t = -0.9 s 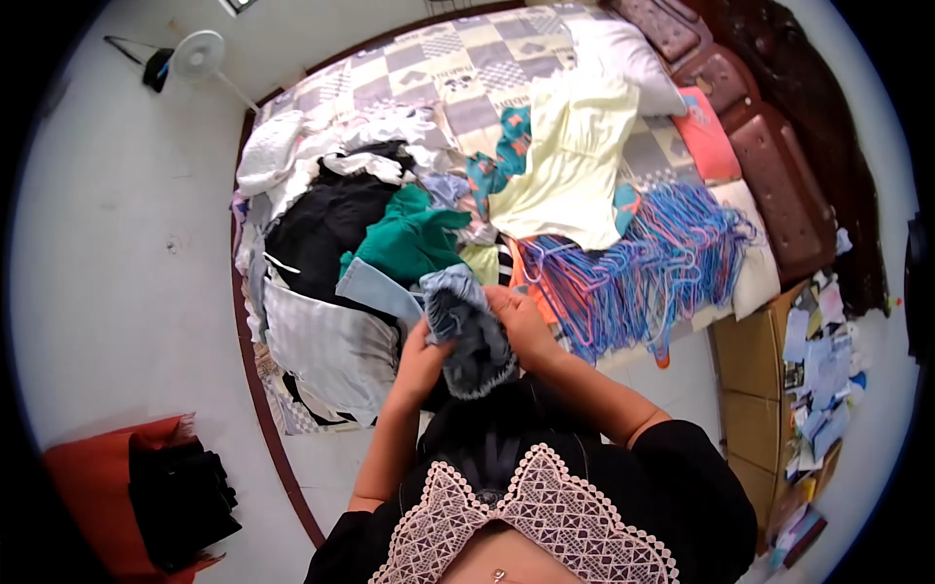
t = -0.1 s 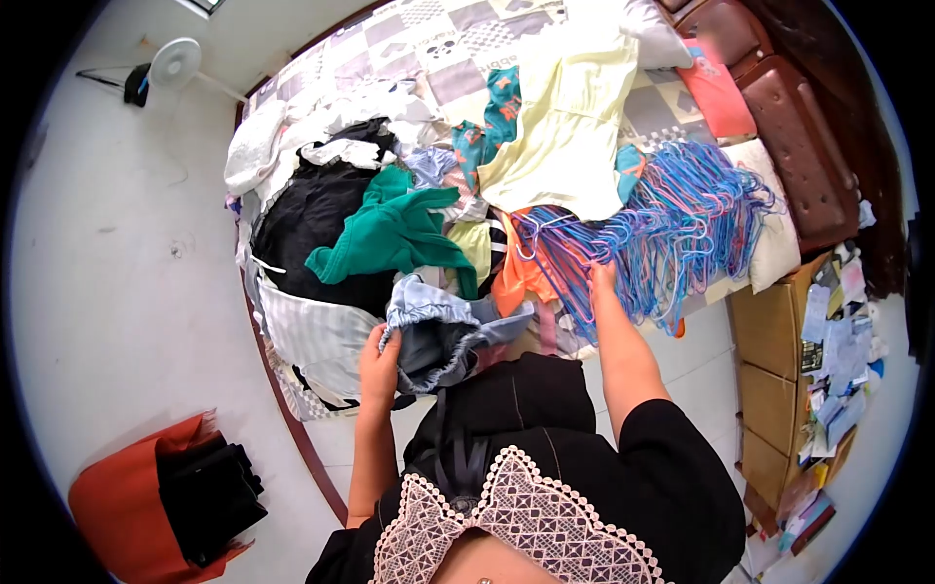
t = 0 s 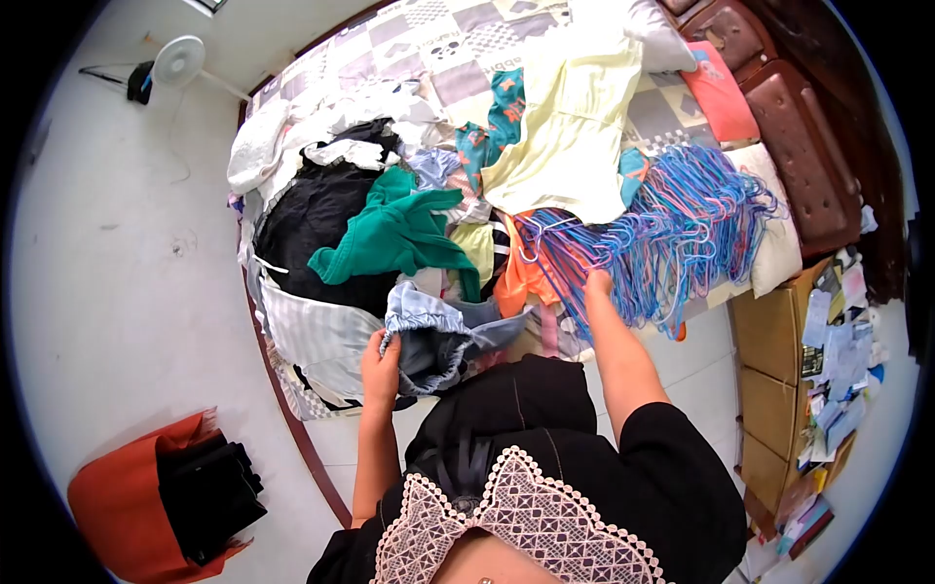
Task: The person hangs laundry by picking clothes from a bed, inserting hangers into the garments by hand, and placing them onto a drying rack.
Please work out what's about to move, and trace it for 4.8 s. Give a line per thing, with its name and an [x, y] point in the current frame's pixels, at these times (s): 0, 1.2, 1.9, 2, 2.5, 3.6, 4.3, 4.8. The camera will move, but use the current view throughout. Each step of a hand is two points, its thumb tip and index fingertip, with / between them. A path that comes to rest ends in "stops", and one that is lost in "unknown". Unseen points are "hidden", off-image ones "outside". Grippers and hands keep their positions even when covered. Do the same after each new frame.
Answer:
light blue denim shorts: [435, 337] [439, 339] [433, 339] [432, 339] [424, 331] [389, 284] [384, 330] [364, 327]
pink plastic hanger: hidden [541, 311] [522, 312] [514, 316] [513, 311] [422, 317] [401, 311] [397, 304]
left hand: [396, 335]/[397, 331] [407, 345]/[407, 336] [397, 348]/[398, 339] [398, 349]/[399, 341] [390, 331]/[390, 323] [384, 332]/[368, 309] [358, 324]/[310, 292] [353, 343]/[325, 316]
right hand: [585, 270]/[590, 266] [535, 314]/[536, 305] [524, 317]/[523, 308] [508, 329]/[507, 319] [517, 301]/[519, 289] [417, 276]/[408, 271] [393, 318]/[415, 324] [414, 324]/[413, 321]

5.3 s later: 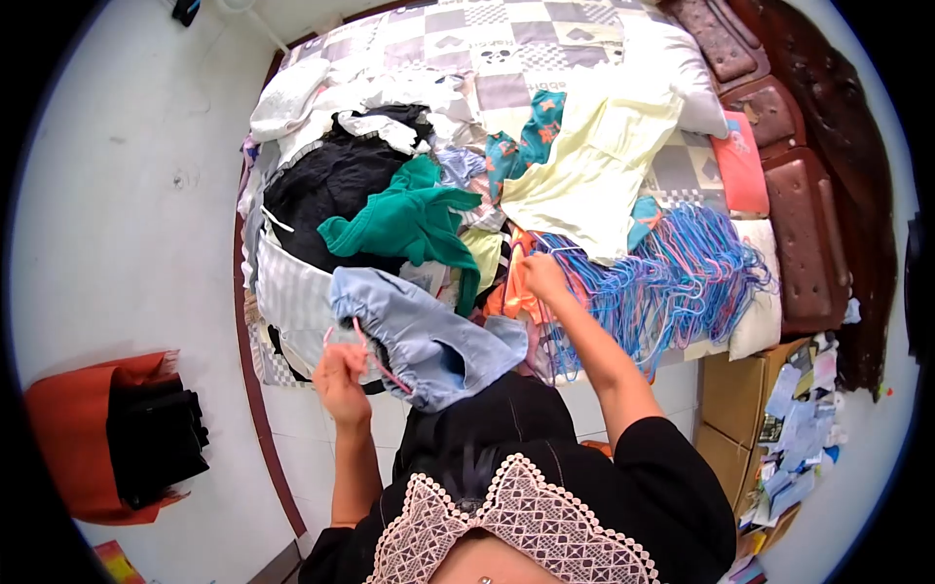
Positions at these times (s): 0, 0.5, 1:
light blue denim shorts: [421, 339] [436, 346] [444, 350]
pink plastic hanger: [365, 350] [378, 393] [381, 373]
pale yellow dress: [599, 168] [599, 168] [640, 103]
teal garment with orange print: [530, 139] [530, 139] [542, 101]
left hand: [325, 352]/[354, 371] [326, 410]/[359, 421] [329, 378]/[364, 392]
right hand: [527, 267]/[524, 264] [551, 264]/[554, 251] [624, 125]/[628, 132]

